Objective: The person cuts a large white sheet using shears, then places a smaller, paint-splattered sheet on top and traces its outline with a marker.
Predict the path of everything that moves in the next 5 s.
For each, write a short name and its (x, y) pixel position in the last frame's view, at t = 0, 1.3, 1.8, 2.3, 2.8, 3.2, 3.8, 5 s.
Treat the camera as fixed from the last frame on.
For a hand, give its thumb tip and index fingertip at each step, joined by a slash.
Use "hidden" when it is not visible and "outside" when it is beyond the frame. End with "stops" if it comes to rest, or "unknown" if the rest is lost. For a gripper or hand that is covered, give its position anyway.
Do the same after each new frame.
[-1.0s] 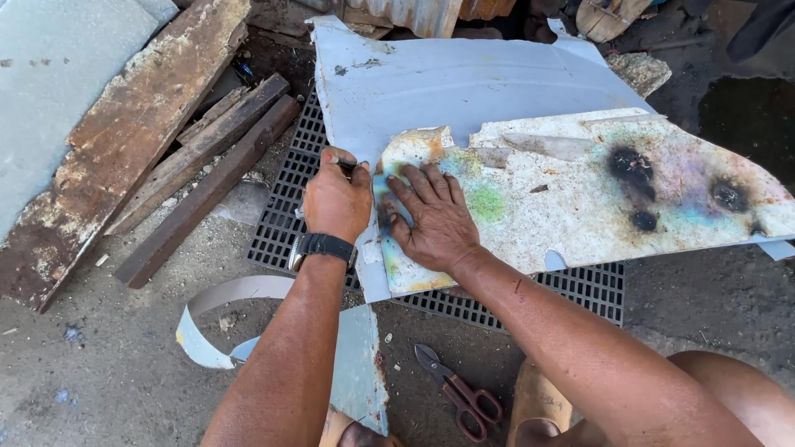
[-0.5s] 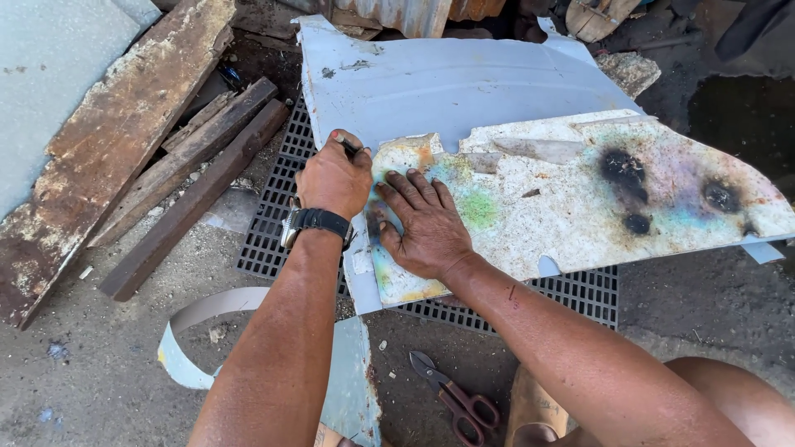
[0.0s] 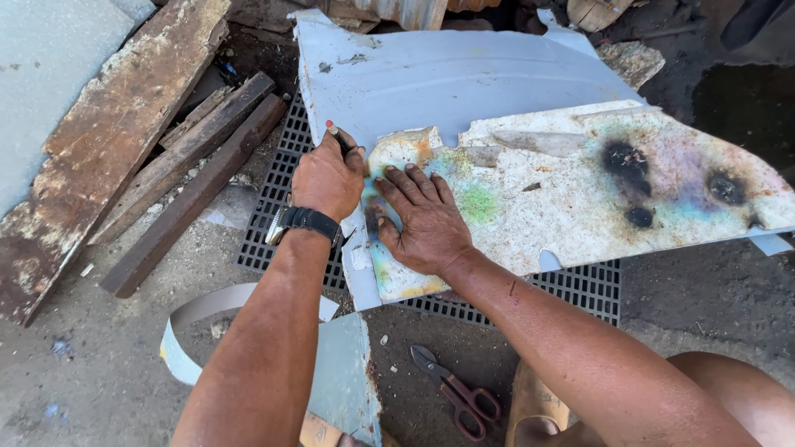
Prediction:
black pencil with red eraser: (342, 139) (332, 131) (352, 130) (332, 163) (348, 109) (352, 118) (375, 108) (323, 97)
left hand: (354, 148)/(344, 149) (348, 134)/(346, 137) (370, 132)/(367, 134) (354, 180)/(339, 187) (366, 116)/(362, 120) (371, 121)/(368, 126) (394, 115)/(388, 118) (355, 119)/(343, 124)

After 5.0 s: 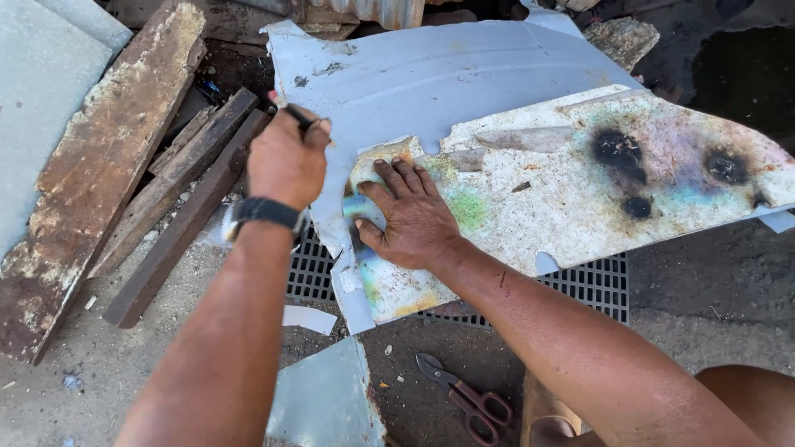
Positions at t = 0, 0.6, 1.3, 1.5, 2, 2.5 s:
black pencil with red eraser: (296, 114) (386, 100) (275, 148) (253, 278) (303, 386) (287, 387)
left hand: (330, 133)/(319, 138) (403, 109)/(390, 111) (301, 170)/(292, 166) (298, 285)/(303, 286) (331, 390)/(331, 385) (303, 378)/(321, 379)
right hand: (360, 222)/(361, 187) (363, 225)/(363, 178) (362, 224)/(362, 187) (373, 216)/(373, 192) (435, 302)/(425, 259) (381, 331)/(369, 281)

